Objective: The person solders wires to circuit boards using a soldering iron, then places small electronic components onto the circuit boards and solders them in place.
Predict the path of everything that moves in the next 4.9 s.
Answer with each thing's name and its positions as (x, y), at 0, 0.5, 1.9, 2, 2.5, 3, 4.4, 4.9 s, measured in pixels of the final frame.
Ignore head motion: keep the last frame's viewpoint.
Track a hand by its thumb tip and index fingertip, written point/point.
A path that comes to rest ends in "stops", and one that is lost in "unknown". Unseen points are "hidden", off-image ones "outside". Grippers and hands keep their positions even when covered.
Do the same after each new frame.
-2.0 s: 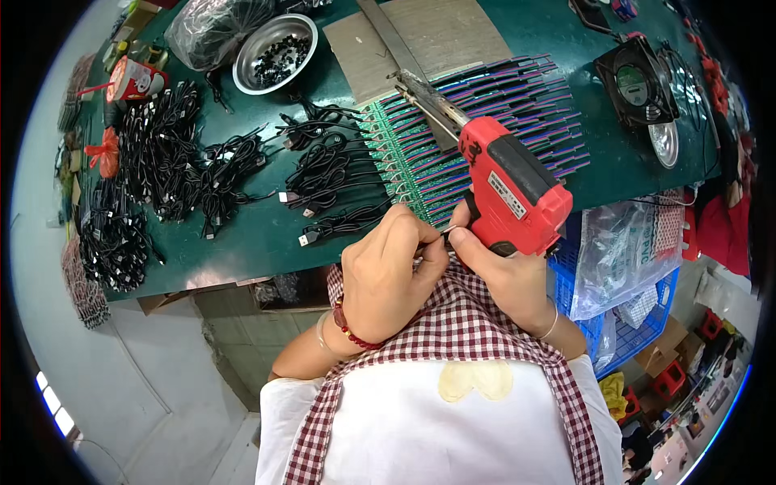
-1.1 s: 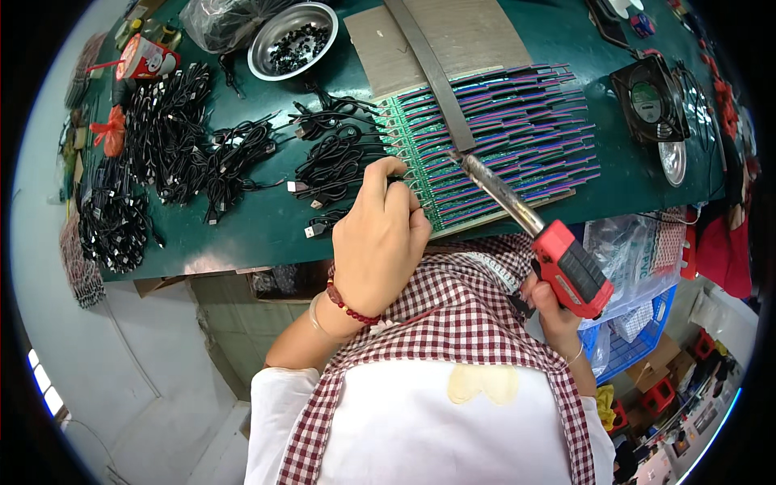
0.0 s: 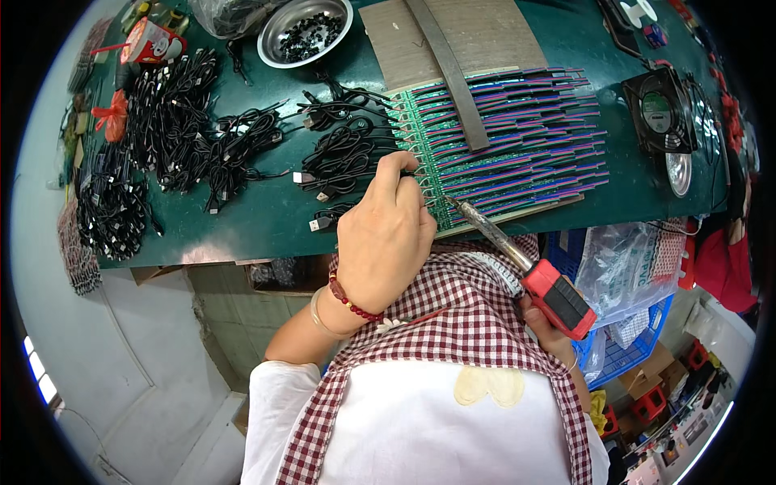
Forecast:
red soldering gun: (547, 289) (546, 291) (612, 250) (616, 244) (507, 192) (537, 187) (562, 281) (547, 292)
black USB cable: (406, 177) (405, 183) (352, 219) (352, 219) (352, 219) (352, 219) hidden hidden
black USB cable: hidden hidden (264, 121) (292, 142) (438, 238) (435, 243) (405, 188) (405, 186)
left hand: (416, 209)/(412, 206) (416, 209)/(414, 205) (274, 119)/(267, 120) (306, 138)/(298, 135) (442, 240)/(441, 232) (442, 239)/(443, 230) (416, 214)/(414, 210) (419, 215)/(416, 208)
right hand: (517, 312)/(527, 298) (518, 314)/(533, 293) (593, 275)/(587, 241) (591, 271)/(587, 234) (471, 236)/(480, 222) (492, 227)/(489, 217) (535, 312)/(539, 299) (518, 316)/(534, 294)

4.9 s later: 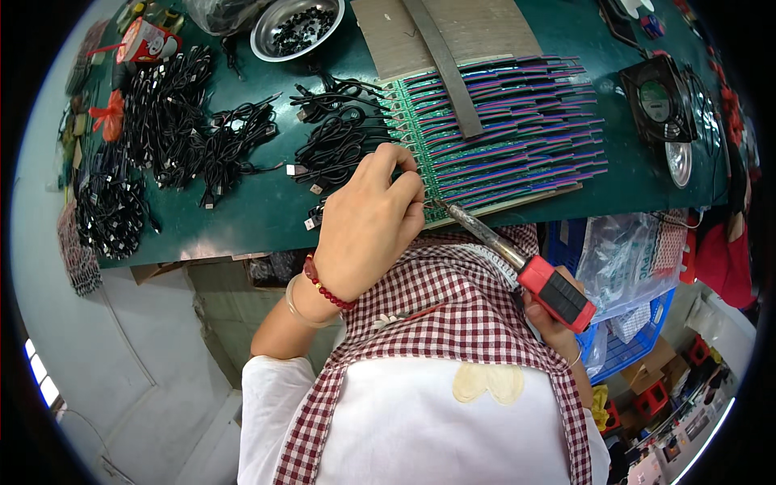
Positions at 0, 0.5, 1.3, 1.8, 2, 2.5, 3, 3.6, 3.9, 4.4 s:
red soldering gun: (546, 284) (548, 284) (550, 288) (547, 289) (545, 286) (556, 284) (548, 286) (575, 273) (612, 251) (623, 234)
black USB cable: (398, 176) (397, 174) (398, 172) (399, 173) (399, 173) (404, 173) (405, 173) (402, 173) (348, 212) (348, 212)
left hand: (413, 205)/(409, 198) (413, 203)/(411, 198) (415, 204)/(411, 197) (414, 205)/(414, 198) (414, 206)/(413, 199) (415, 204)/(414, 197) (415, 203)/(415, 196) (413, 201)/(412, 194) (373, 177)/(363, 162) (192, 135)/(185, 131)
right hand: (517, 308)/(533, 286) (521, 308)/(537, 279) (521, 314)/(538, 283) (517, 307)/(537, 284) (519, 310)/(535, 284) (530, 310)/(535, 292) (520, 310)/(538, 281) (549, 296)/(548, 280) (593, 274)/(590, 240) (605, 258)/(597, 226)

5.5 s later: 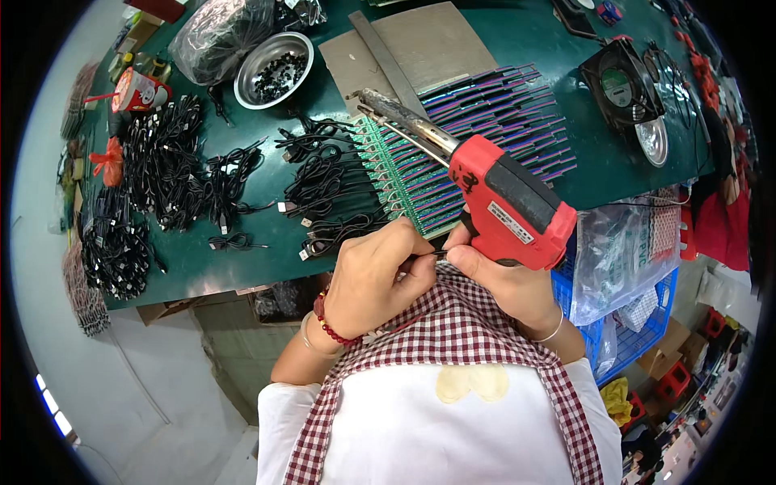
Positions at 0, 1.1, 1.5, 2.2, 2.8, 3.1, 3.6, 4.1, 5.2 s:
red soldering gun: (500, 196) (496, 208) (494, 202) (537, 239) (533, 292) (531, 294) (538, 294) (532, 296) (549, 282)
black USB cable: (418, 258) (408, 269) (414, 259) (383, 222) (383, 215) stops
left hand: (425, 259)/(418, 255) (427, 266)/(418, 267) (418, 258)/(417, 253) (397, 244)/(398, 237) stops
right hand: (451, 256)/(453, 243) (453, 253)/(453, 242) (454, 251)/(454, 237) (507, 274)/(506, 265) (507, 313)/(523, 295) (504, 316)/(521, 294) (516, 318)/(528, 293) (510, 321)/(524, 299) (523, 315)/(527, 292)

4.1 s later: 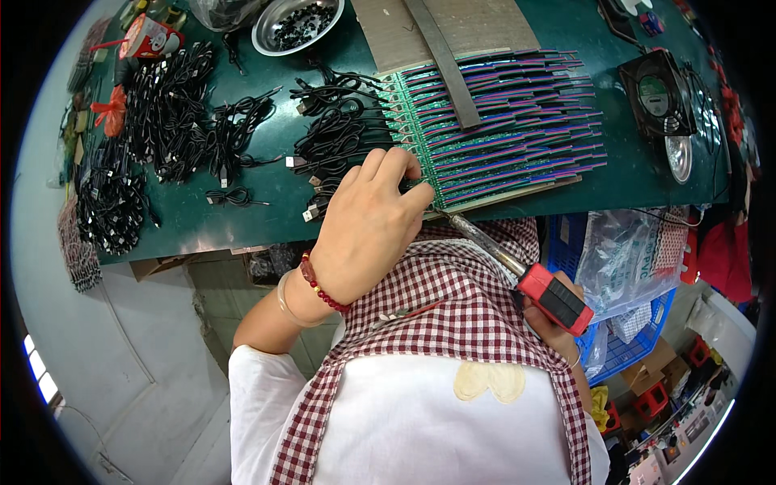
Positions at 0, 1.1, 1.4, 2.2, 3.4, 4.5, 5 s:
red soldering gun: (543, 289) (561, 277) (562, 275) (556, 120) (543, 119) (560, 115) (564, 119)
green circuit board panel with colored wires: (487, 131) (487, 131) (487, 131) (492, 132) (488, 127) (122, 155) (95, 177)
left hand: (412, 210)/(415, 202) (413, 210)/(414, 202) (414, 210)/(415, 203) (387, 134)/(361, 131) (406, 135)/(388, 134) (107, 168)/(121, 167) (118, 165)/(107, 184)
right hand: (518, 312)/(534, 290) (531, 308)/(537, 284) (541, 302)/(540, 276) (542, 137)/(518, 93) (522, 139)/(504, 95) (552, 130)/(527, 112) (554, 136)/(528, 114)

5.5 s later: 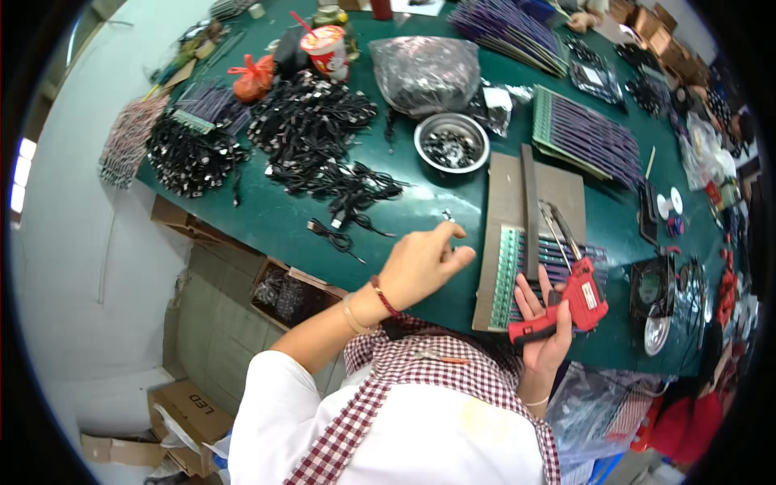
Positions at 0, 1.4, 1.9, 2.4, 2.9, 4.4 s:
red soldering gun: (580, 293) (603, 315) (618, 322) (578, 313) (545, 300) (545, 317)
handful of small black components: hidden (457, 153) (453, 208) stops
small electronic component: hidden hidden hidden (499, 286) (505, 308) (486, 226)
left hand: (461, 244)/(449, 223) (460, 158)/(468, 148) (454, 205)/(456, 202) (487, 291)/(487, 290) (491, 314)/(487, 310) (479, 235)/(474, 236)
right hand: (569, 302)/(559, 286) (590, 324)/(581, 307) (606, 333)/(597, 313) (535, 334)/(553, 304) (510, 317)/(515, 312) (517, 342)/(523, 331)

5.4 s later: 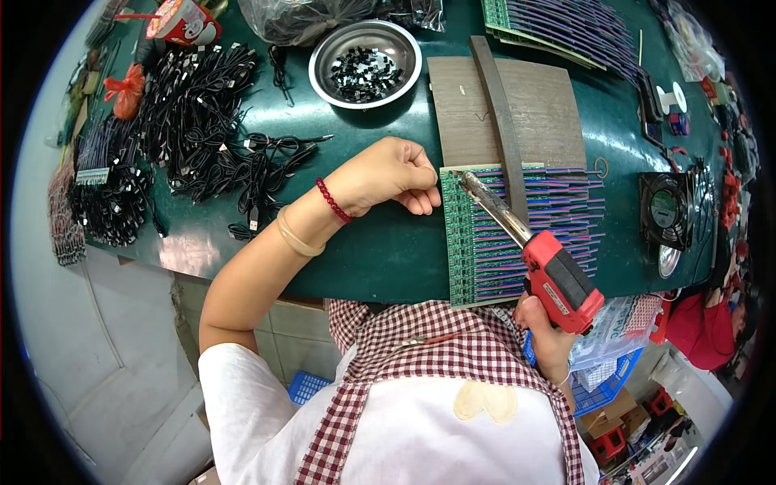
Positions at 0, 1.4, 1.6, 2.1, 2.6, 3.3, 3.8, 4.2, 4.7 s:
red soldering gun: (555, 272) (584, 269) (580, 270) (568, 273) (546, 266) (560, 281) (544, 277) (539, 285) (569, 289)
small electronic component: hidden (471, 279) (470, 277) (489, 289) (490, 298) (439, 187) stops
left hand: (437, 176)/(430, 181) (461, 275)/(469, 281) (458, 268)/(475, 275) (481, 286)/(489, 281) (480, 305)/(476, 296) (436, 188)/(428, 194) (436, 189)/(426, 192) (438, 188)/(428, 193) (439, 201)/(430, 202)
right hand: (526, 301)/(533, 278) (547, 298)/(549, 262) (538, 301)/(540, 264) (511, 305)/(533, 264) (499, 295)/(513, 273) (532, 310)/(537, 284) (513, 309)/(519, 297) (504, 316)/(512, 303) (538, 313)/(544, 285)

